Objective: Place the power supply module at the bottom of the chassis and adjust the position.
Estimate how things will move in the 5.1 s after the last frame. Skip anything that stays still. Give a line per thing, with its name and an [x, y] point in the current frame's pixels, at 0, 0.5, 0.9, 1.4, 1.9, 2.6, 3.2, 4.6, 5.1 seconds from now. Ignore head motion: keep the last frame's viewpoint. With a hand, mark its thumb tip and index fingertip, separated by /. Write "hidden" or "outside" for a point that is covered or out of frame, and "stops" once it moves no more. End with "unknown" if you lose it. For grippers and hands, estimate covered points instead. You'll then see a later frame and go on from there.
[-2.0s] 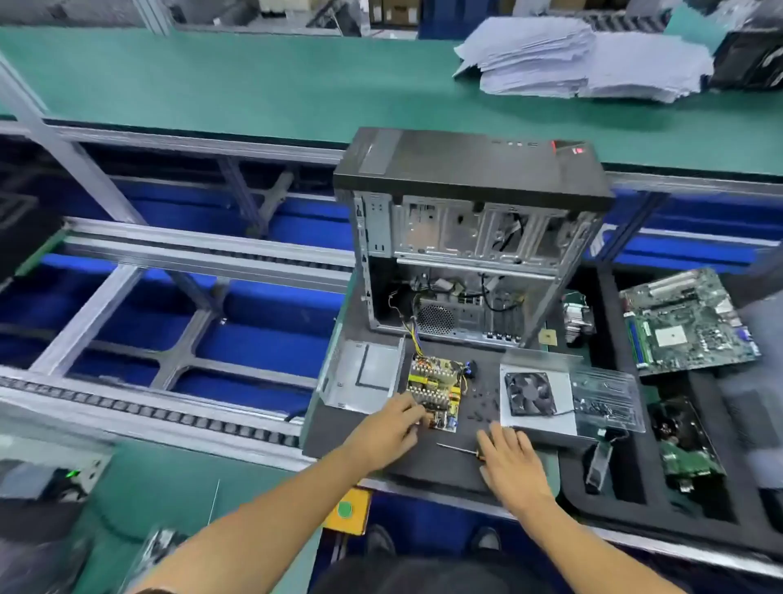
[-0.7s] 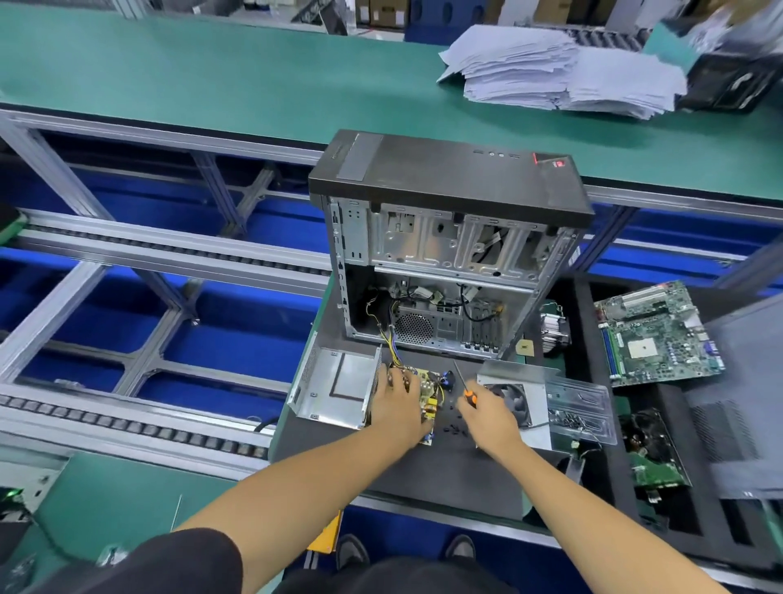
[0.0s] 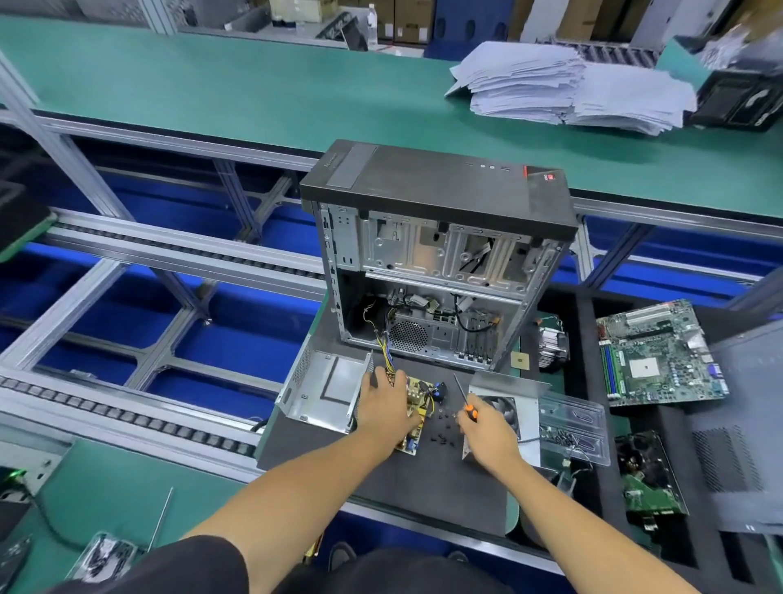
yellow power supply circuit board: [400, 412] [401, 412] [400, 410] [401, 410] [414, 391] [357, 343] [326, 344] [337, 372] [342, 406]
silver metal power supply tray: [325, 388] [325, 388] [325, 388] [325, 388] [325, 388] [325, 388] [323, 397] [329, 416] [329, 416]
orange and black screwdriver: [470, 409] [471, 414] [469, 417] [487, 407] [521, 406] [403, 420] [377, 417] [411, 399] [399, 386]
left hand: [417, 414]/[397, 381] [421, 398]/[397, 387] [428, 426]/[400, 382] [427, 436]/[401, 384] [446, 408]/[413, 360] [389, 353]/[362, 323] [355, 355]/[344, 317] [320, 402]/[348, 353] [315, 430]/[354, 385]
right hand: [464, 416]/[472, 423] [465, 420]/[473, 428] [464, 422]/[473, 430] [476, 409]/[481, 422] [512, 398]/[507, 412] [403, 421]/[377, 393] [387, 420]/[348, 400] [417, 399]/[403, 395] [399, 400]/[372, 355]

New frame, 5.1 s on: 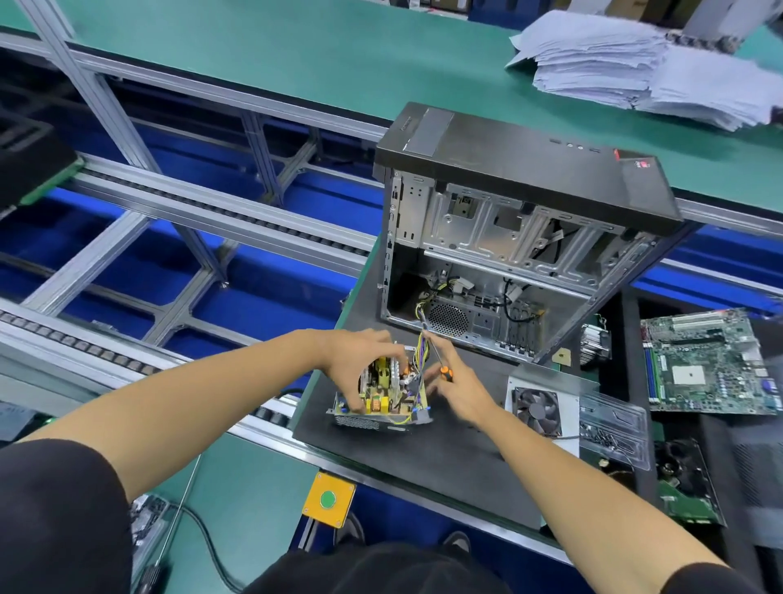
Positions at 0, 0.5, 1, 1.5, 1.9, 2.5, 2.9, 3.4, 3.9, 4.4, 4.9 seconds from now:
yellow power supply circuit board: [389, 386] [384, 386] [383, 381] [384, 375] [385, 376] [382, 378] [376, 370] [376, 371] [375, 371] [392, 373] [398, 370]
silver metal power supply tray: [382, 398] [382, 398] [382, 398] [378, 380] [379, 381] [377, 381] [374, 373] [374, 374] [374, 374] [391, 377] [396, 375]
orange and black screwdriver: [445, 371] [435, 385] [431, 396] [428, 402] [436, 383] [436, 340] [434, 340] [422, 340] [416, 341] [435, 346] [496, 356]
left hand: [362, 408]/[403, 365] [360, 408]/[399, 366] [353, 404]/[393, 364] [351, 383]/[391, 362] [351, 383]/[393, 359] [349, 383]/[392, 363] [357, 396]/[335, 324] [358, 395]/[341, 335] [344, 397]/[341, 337] [365, 389]/[361, 338] [407, 357]/[409, 344]
right hand: [445, 385]/[422, 336] [438, 401]/[419, 378] [432, 405]/[410, 387] [429, 411]/[401, 389] [440, 392]/[413, 363] [438, 354]/[423, 344] [432, 359]/[418, 327] [422, 359]/[409, 310] [414, 357]/[403, 312] [435, 363]/[420, 319] [490, 361]/[484, 346]

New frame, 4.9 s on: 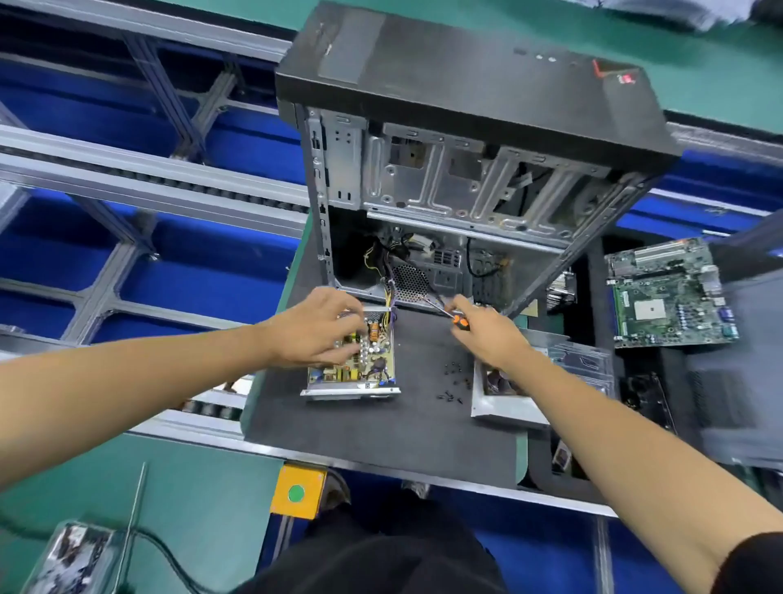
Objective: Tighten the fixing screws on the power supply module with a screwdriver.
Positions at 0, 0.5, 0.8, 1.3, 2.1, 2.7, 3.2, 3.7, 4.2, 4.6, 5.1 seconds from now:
orange and black screwdriver: [460, 321] [487, 321] [489, 320] [491, 321] [441, 315] [431, 314] [422, 332] [419, 339] [412, 351] stops
small screw: hidden hidden hidden [440, 337] [388, 313] [375, 318] [375, 348] [366, 365] [363, 377] stops
left hand: [359, 343]/[361, 326] [437, 371]/[446, 359] [439, 363]/[449, 360] [435, 341]/[435, 336] [380, 314]/[380, 313] [372, 329]/[374, 300] [356, 340]/[354, 328] [297, 379]/[345, 379] [295, 364]/[343, 377] [299, 372]/[338, 381] [300, 371]/[350, 378]
right hand: [455, 327]/[446, 312] [498, 328]/[502, 318] [500, 328]/[503, 318] [503, 326]/[503, 319] [455, 318]/[454, 309] [445, 318]/[441, 312] [437, 333]/[433, 329] [437, 336]/[429, 333] [428, 345]/[421, 342] stops

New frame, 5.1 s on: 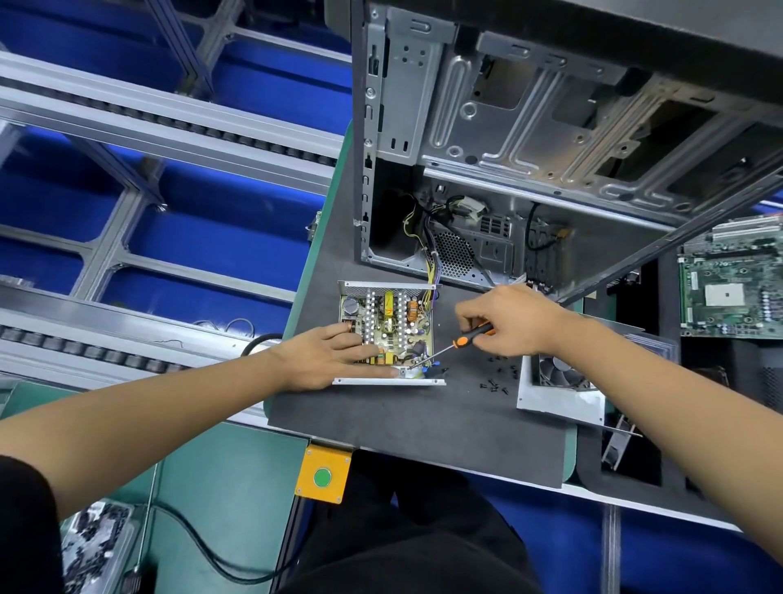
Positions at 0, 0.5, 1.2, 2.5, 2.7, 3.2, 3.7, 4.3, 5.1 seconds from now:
orange and black screwdriver: [461, 340] [461, 343] [459, 344] [449, 344] [448, 343] [445, 342] [443, 343] [440, 345] [435, 346]
right hand: [479, 337]/[474, 332] [478, 339]/[475, 334] [474, 339]/[471, 333] [462, 338]/[462, 333] [461, 338]/[461, 334] [457, 337]/[459, 335] [453, 340]/[453, 334] [451, 339]/[448, 334] [447, 341]/[446, 333]

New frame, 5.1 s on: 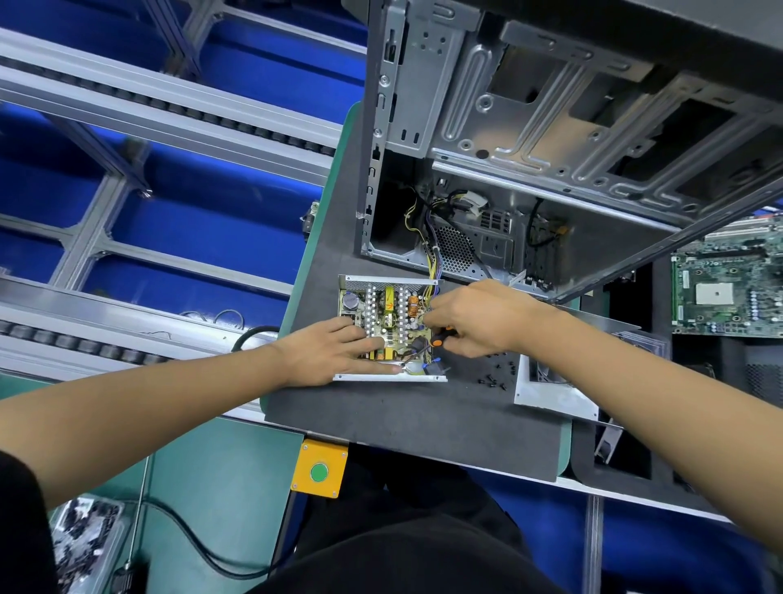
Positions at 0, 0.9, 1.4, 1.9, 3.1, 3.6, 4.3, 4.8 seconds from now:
orange and black screwdriver: [437, 342] [432, 348] [428, 348] [427, 349] [407, 360] [405, 363] stops
left hand: [340, 350]/[391, 358] [338, 347]/[391, 356] [337, 348]/[390, 357] [338, 349]/[388, 357] [332, 351]/[385, 355] [330, 354]/[384, 355] [338, 353]/[381, 352] [331, 352]/[366, 354]
right hand: [449, 337]/[449, 329] [438, 346]/[432, 336] [436, 346]/[427, 337] [435, 346]/[429, 338] [400, 355]/[405, 335] [395, 355]/[376, 330] [405, 348]/[385, 340] [407, 357]/[386, 341]

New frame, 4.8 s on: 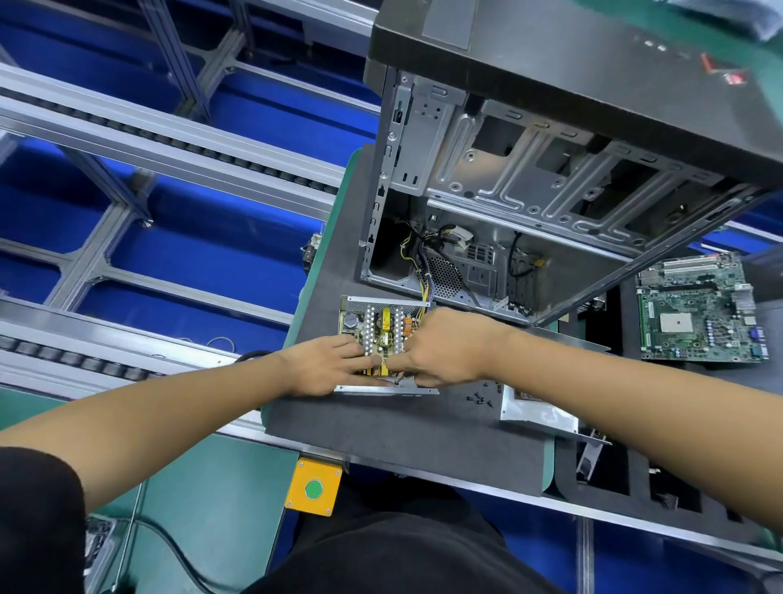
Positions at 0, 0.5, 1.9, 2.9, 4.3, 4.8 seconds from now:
left hand: [331, 368]/[363, 372] [334, 369]/[368, 373] [416, 382]/[407, 375] [421, 386]/[406, 377] [422, 387]/[405, 380] [417, 382]/[405, 376]
right hand: [404, 368]/[384, 354] [407, 366]/[382, 353] [404, 376]/[394, 371] [407, 375]/[403, 371] [413, 372]/[410, 368] [411, 365]/[409, 361]

